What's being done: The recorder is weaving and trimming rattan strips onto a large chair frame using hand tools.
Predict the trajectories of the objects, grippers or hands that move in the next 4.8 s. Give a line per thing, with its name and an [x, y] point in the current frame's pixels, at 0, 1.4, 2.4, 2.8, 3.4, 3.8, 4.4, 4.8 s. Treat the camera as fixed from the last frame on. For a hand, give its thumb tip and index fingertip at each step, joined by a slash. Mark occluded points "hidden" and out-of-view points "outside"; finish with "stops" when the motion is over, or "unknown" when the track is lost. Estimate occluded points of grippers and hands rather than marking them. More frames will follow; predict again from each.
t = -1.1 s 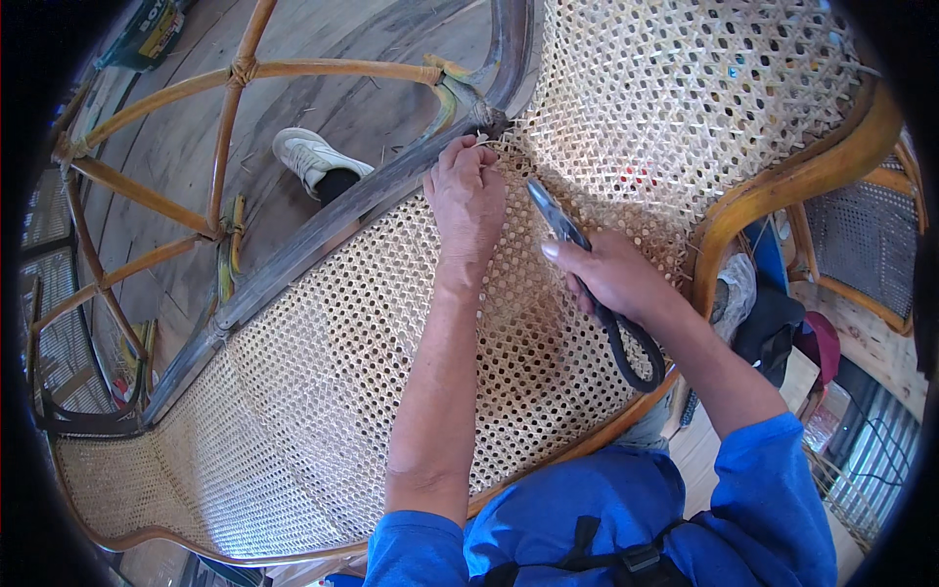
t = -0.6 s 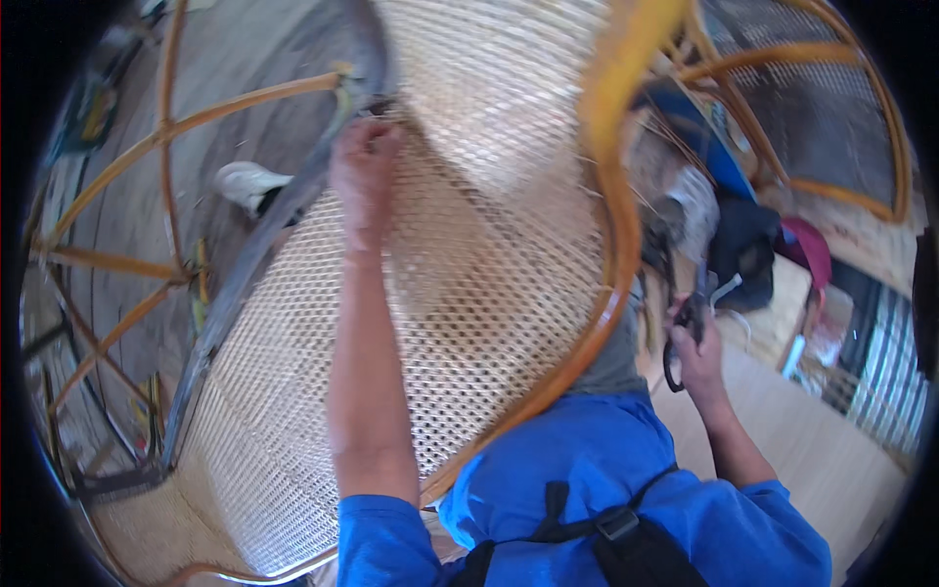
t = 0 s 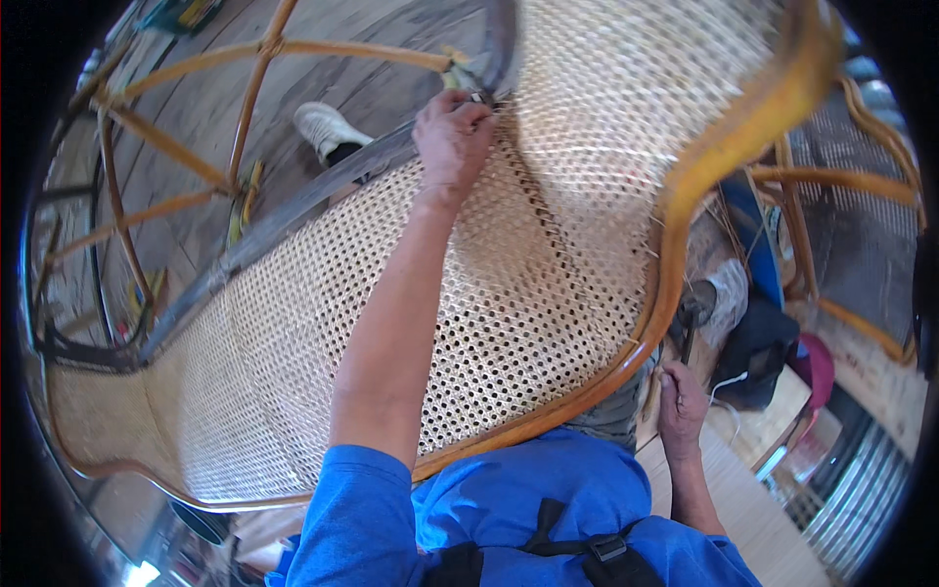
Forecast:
thin pale rattan strip: hidden [512, 107] [515, 107] [516, 105] [519, 104] [512, 104] [503, 111] [504, 128]
left hand: [489, 121]/[484, 113] [497, 109]/[500, 100] [494, 109]/[498, 101] [494, 111]/[497, 102] [492, 112]/[496, 104] [496, 123]/[495, 112] [505, 152]/[501, 144] [507, 153]/[502, 139]
right hand: [662, 380]/[666, 366] [526, 127]/[524, 119] [538, 129]/[534, 125] [534, 119]/[526, 116] [533, 114]/[536, 96] [532, 103]/[531, 99] [525, 96]/[521, 99] [554, 106]/[545, 102]

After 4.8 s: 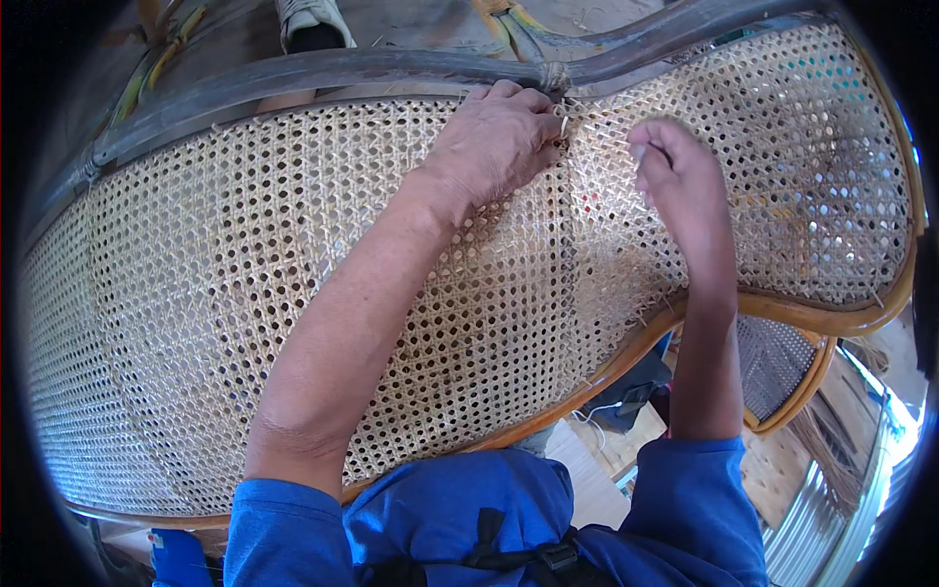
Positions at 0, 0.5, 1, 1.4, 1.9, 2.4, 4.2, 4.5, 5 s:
black-handled scissors: hidden hidden hidden [500, 425] [500, 425] [524, 441] [595, 255] [586, 253] [601, 351]
left hand: [553, 155]/[551, 134] [556, 140]/[555, 128] [537, 146]/[552, 143] [518, 143]/[530, 122] [509, 129]/[519, 107] [494, 142]/[516, 118] [536, 153]/[542, 141] [532, 151]/[534, 138] [515, 137]/[512, 126]
right hand: [641, 151]/[628, 138] [590, 313]/[590, 303] [626, 384]/[624, 380] [536, 397]/[536, 393] [537, 406]/[540, 400] [523, 436]/[525, 425] [556, 172]/[570, 236] [554, 167]/[561, 230] [587, 326]/[584, 349]

